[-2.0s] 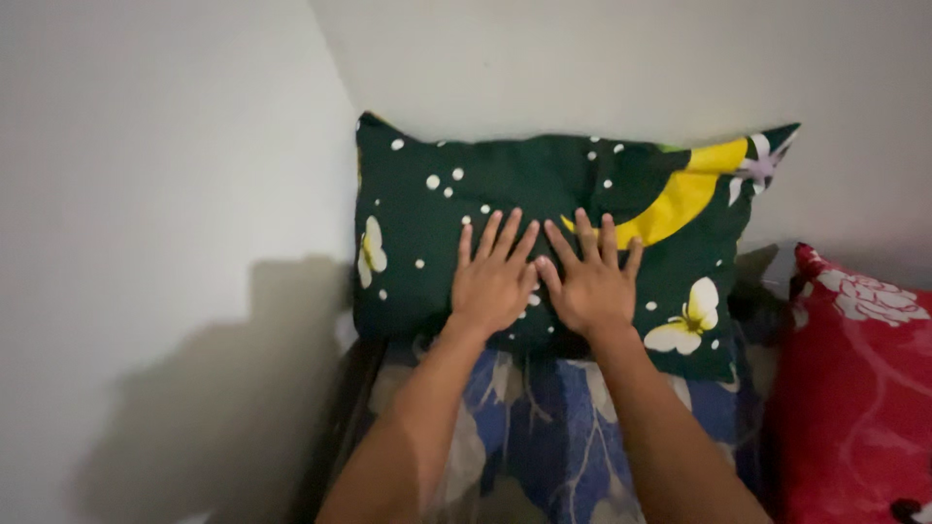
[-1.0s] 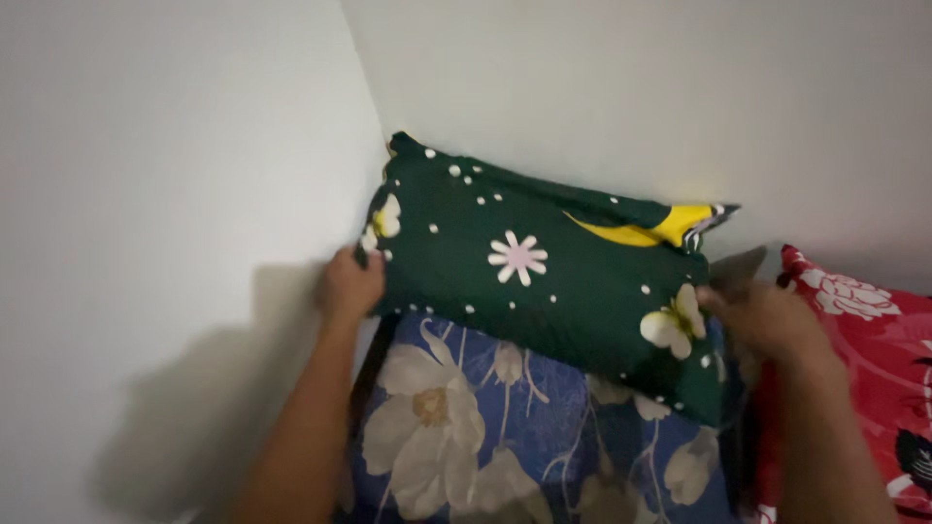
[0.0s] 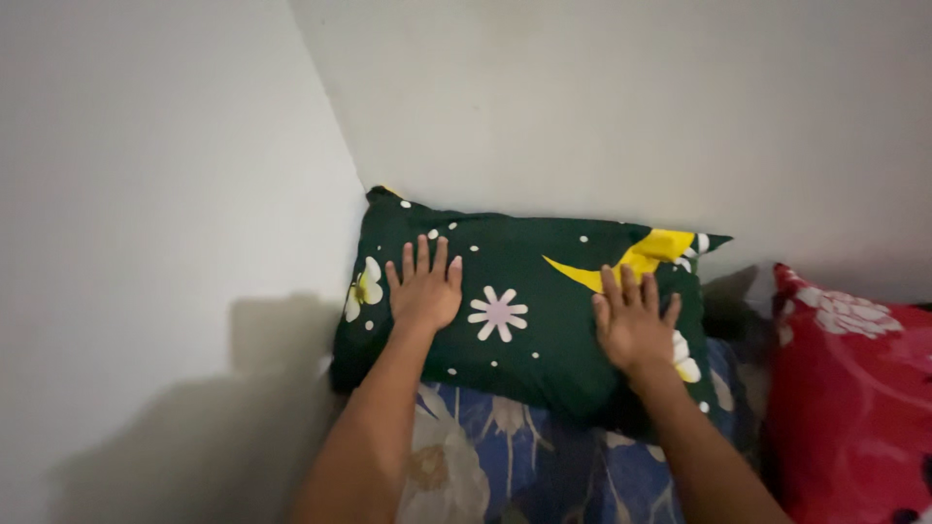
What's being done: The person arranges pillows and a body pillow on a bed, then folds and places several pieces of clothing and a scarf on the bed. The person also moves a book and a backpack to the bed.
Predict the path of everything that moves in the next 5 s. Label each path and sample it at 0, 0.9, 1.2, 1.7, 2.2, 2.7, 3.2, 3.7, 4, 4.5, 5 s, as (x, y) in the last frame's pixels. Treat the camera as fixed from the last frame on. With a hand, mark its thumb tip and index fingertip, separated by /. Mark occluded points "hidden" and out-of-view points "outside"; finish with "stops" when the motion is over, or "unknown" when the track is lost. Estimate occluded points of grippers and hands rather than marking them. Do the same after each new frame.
dark green pillow with moon and butterflies: (527, 310) (527, 307) (523, 307) (507, 301) stops
red floral pillow: (862, 408) (862, 408) (862, 408) outside outside outside (906, 390) (897, 375) (899, 372) (903, 382) (902, 365)
left hand: (456, 262)/(440, 238) (438, 277)/(413, 251) (572, 324)/(559, 293) (857, 422)/(779, 366) (904, 373)/(789, 325) (927, 333)/(865, 301) (763, 319)/(743, 270) (833, 367)/(838, 319) (829, 358)/(833, 313) (863, 370)/(865, 318) (899, 325)/(873, 272)
right hand: (598, 298)/(609, 266) (625, 319)/(644, 285) (872, 370)/(912, 352) outside outside outside (867, 394)/(927, 378) (824, 365)/(849, 326) (905, 362)/outside (909, 370)/outside outside

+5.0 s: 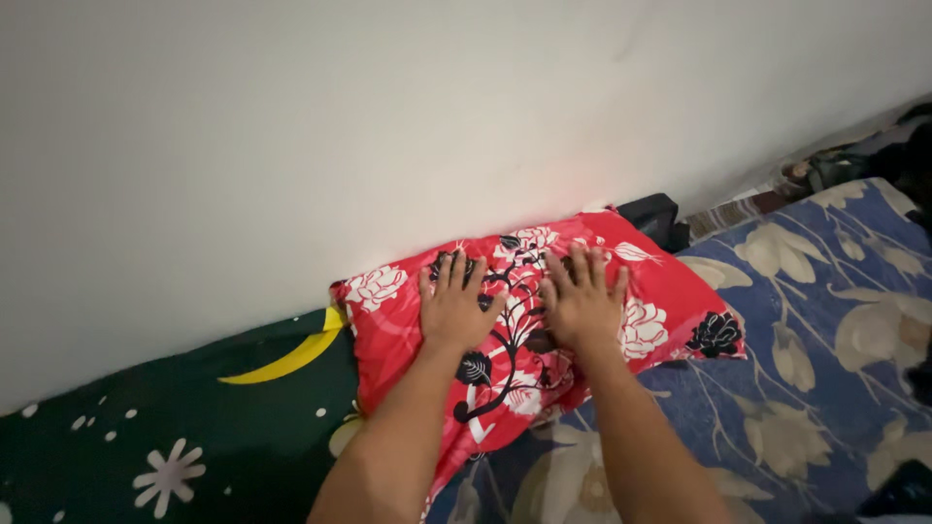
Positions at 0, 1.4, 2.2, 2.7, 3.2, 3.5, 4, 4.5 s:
red floral pillow: (517, 327) (517, 320) (494, 326) (508, 324) (510, 351) stops
left hand: (506, 295)/(480, 257) (447, 263)/(413, 259) (503, 334)/(481, 288) (505, 343)/(494, 296) (659, 349)/(651, 319) (860, 458)/(857, 441) outside outside
right hand: (546, 280)/(553, 250) (649, 255)/(681, 270) (518, 296)/(532, 260) (577, 307)/(599, 272) (718, 367)/(743, 346) (875, 493)/(883, 480) outside outside

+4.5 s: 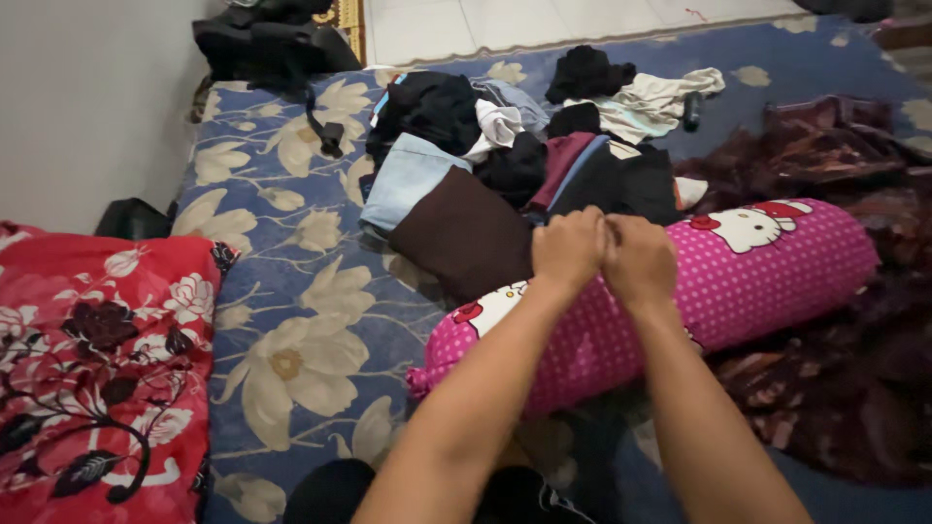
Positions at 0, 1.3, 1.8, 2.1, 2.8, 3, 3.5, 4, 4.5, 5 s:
pink polka-dot Hello Kitty bolster: (655, 303) (645, 303) (602, 279) (479, 191) (146, 185) (128, 178) (123, 140) (109, 115) (105, 139) (36, 60)
left hand: (602, 223)/(593, 225) (627, 279)/(595, 275) (583, 226)/(571, 242) (434, 146)/(431, 170) (54, 142)/(80, 185) (28, 143)/(55, 184) (30, 105)/(54, 142) (41, 76)/(34, 96) (81, 119)/(35, 139) (23, 24)/outside
right hand: (606, 229)/(609, 220) (687, 288)/(732, 351) (702, 265)/(697, 275) (574, 164)/(568, 164) (231, 107)/(242, 136) (203, 102)/(218, 137) (177, 76)/(194, 109) (157, 83)/(186, 93) (161, 155)/(184, 148) (90, 69)/(114, 66)

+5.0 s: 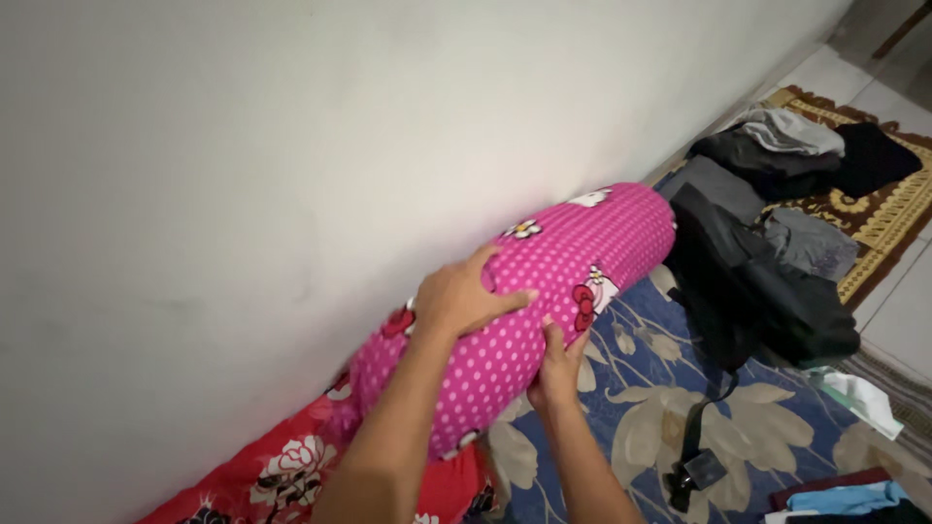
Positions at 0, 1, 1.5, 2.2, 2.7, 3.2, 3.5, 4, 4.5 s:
left hand: (529, 302)/(489, 247) (502, 329)/(502, 301) (508, 336)/(506, 304) (534, 375)/(543, 355) (653, 468)/(672, 472) outside outside outside (749, 438)/(760, 428)
right hand: (547, 321)/(573, 302) (504, 345)/(514, 316) (513, 337)/(521, 310) (544, 436)/(557, 415) (636, 502)/(647, 482) outside outside outside (755, 435)/(760, 430)

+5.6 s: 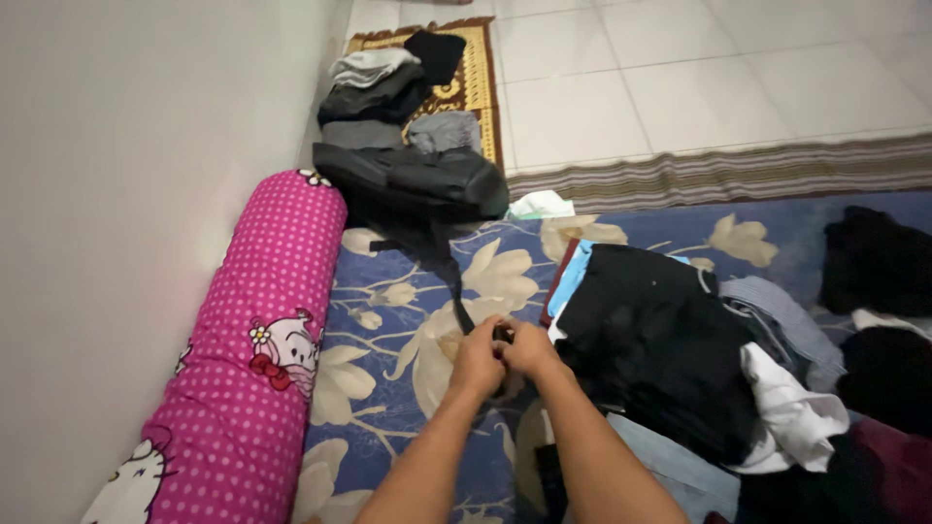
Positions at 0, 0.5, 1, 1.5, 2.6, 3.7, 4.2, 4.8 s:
small black clamp-like gadget: (502, 338) (547, 272) (735, 322) outside hidden hidden hidden hidden
left hand: (502, 350)/(502, 318) (547, 293)/(534, 262) (684, 311)/(692, 286) outside unknown
right hand: (497, 346)/(500, 326) (552, 280)/(566, 265) (710, 331)/(727, 305) outside unknown

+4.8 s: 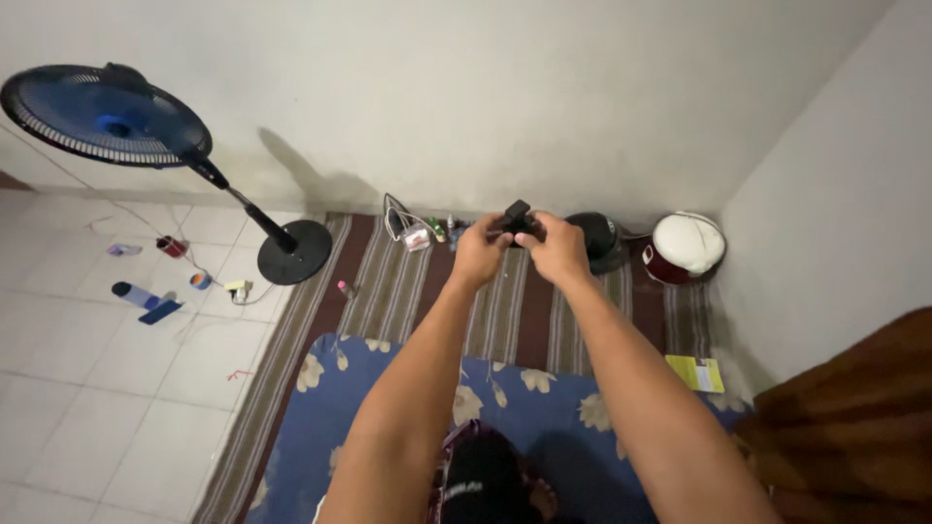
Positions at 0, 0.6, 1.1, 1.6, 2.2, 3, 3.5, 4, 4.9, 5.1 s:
small black clamp-like gadget: (515, 220) (501, 115) (487, 92) (489, 68) (473, 125) (483, 205) (488, 216) (491, 221) (485, 220) hidden
left hand: (509, 236)/(503, 215) (495, 141)/(492, 128) (484, 119)/(481, 107) (482, 97)/(477, 88) (472, 144)/(467, 137) (482, 214)/(477, 209) (485, 224)/(483, 221) (486, 225)/(484, 222) (397, 239)/(392, 237) (374, 275)/(368, 276)
right hand: (518, 234)/(529, 214) (504, 135)/(512, 119) (491, 109)/(496, 96) (491, 86)/(493, 76) (478, 140)/(477, 133) (486, 214)/(487, 206) (490, 225)/(492, 216) (494, 231)/(496, 221) (395, 232)/(394, 230) (373, 273)/(372, 271)

